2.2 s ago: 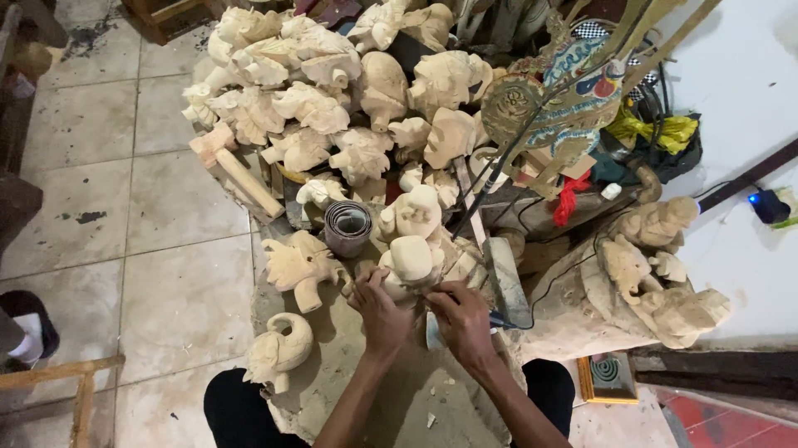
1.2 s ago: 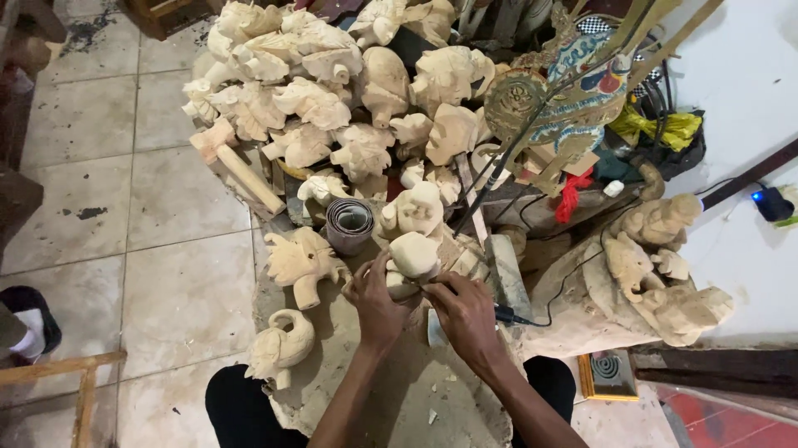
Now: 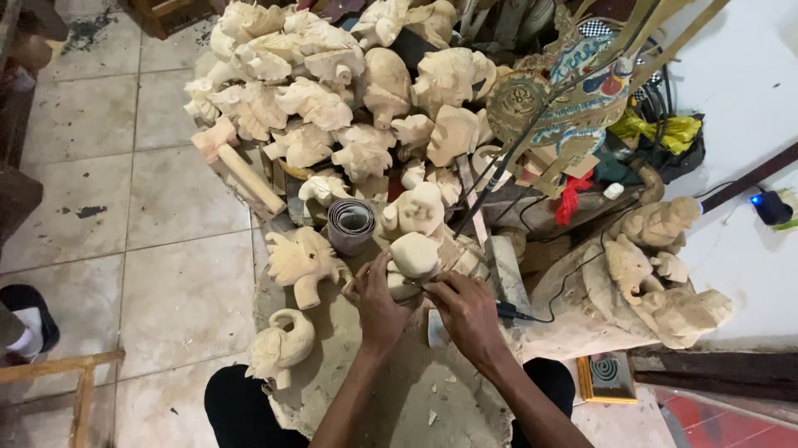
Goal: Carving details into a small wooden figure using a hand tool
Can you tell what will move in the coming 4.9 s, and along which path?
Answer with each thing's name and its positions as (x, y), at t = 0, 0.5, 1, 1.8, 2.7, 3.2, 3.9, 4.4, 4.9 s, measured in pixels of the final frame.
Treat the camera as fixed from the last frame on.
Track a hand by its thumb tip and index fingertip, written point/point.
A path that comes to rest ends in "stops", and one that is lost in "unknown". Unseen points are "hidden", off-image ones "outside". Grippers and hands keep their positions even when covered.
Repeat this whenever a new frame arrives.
left hand: (419, 290)/(389, 254) (418, 291)/(388, 253) (422, 295)/(392, 251) (437, 296)/(397, 259) (425, 293)/(381, 261) stops
right hand: (426, 292)/(425, 290) (426, 295)/(423, 289) (439, 292)/(440, 277) (437, 296)/(434, 281) (442, 298)/(432, 289) (441, 300)/(433, 292) (439, 305)/(428, 293) (443, 301)/(432, 286) (442, 298)/(436, 292)

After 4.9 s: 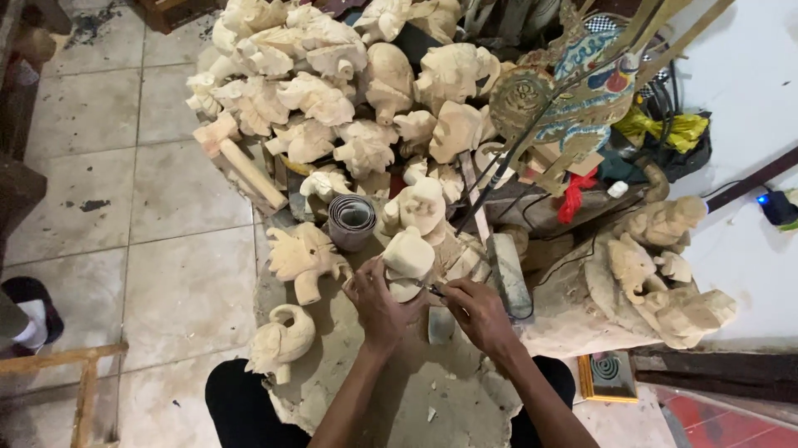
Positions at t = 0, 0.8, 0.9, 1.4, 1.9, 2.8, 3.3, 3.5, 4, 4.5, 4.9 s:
black corded rotary carving tool: (470, 301) (474, 277) (473, 274) (472, 267) (473, 268) (474, 274) (474, 274) (473, 279) (467, 293) (465, 310) (468, 312)
left hand: (428, 288)/(381, 256) (427, 289)/(380, 255) (428, 290)/(381, 257) (425, 292)/(382, 254) (422, 298)/(388, 254) (417, 303)/(398, 249) (416, 302)/(398, 247) (415, 301)/(398, 249) (422, 302)/(399, 250) (426, 300)/(395, 259) (430, 297)/(391, 261)
right hand: (443, 296)/(437, 289) (446, 290)/(436, 278) (449, 287)/(438, 276) (455, 283)/(439, 272) (452, 281)/(440, 270) (453, 285)/(446, 277) (453, 284)/(443, 275) (444, 290)/(436, 278) (440, 298)/(435, 290) (439, 310)/(431, 297) (442, 313)/(435, 295)

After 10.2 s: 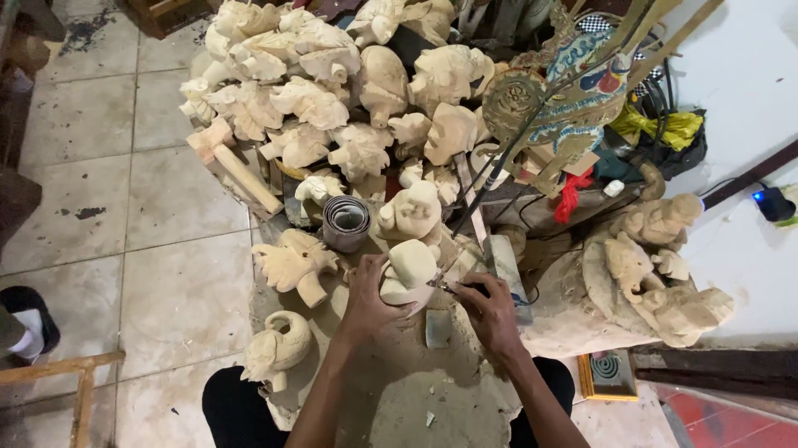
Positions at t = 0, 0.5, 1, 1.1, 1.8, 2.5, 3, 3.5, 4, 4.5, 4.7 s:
black corded rotary carving tool: (473, 291) (470, 296) (459, 302) (461, 300) (469, 295) (474, 294) (470, 299) (492, 301) (487, 301) (489, 300) (494, 289)
right hand: (457, 293)/(453, 287) (450, 299)/(442, 290) (439, 307)/(433, 302) (440, 305)/(432, 299) (451, 298)/(445, 293) (456, 295)/(451, 287) (448, 304)/(443, 301) (471, 294)/(472, 279) (454, 289)/(453, 281) (456, 288)/(456, 282) (475, 275)/(472, 264)

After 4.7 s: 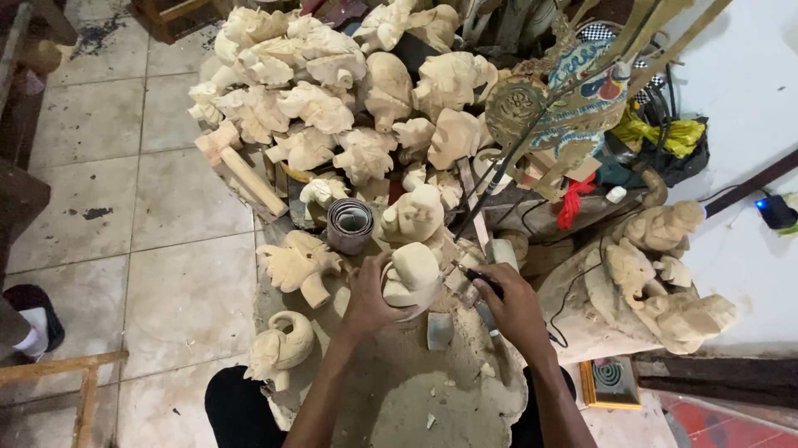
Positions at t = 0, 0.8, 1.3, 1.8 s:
black corded rotary carving tool: (495, 291) (490, 299) (480, 312) (477, 313)
left hand: (420, 311)/(391, 251) (428, 285)/(418, 229) (426, 293)/(424, 257) (439, 285)/(429, 252)
right hand: (476, 277)/(473, 266) (472, 291)/(468, 275) (464, 308)/(457, 296) (461, 308)/(456, 295)

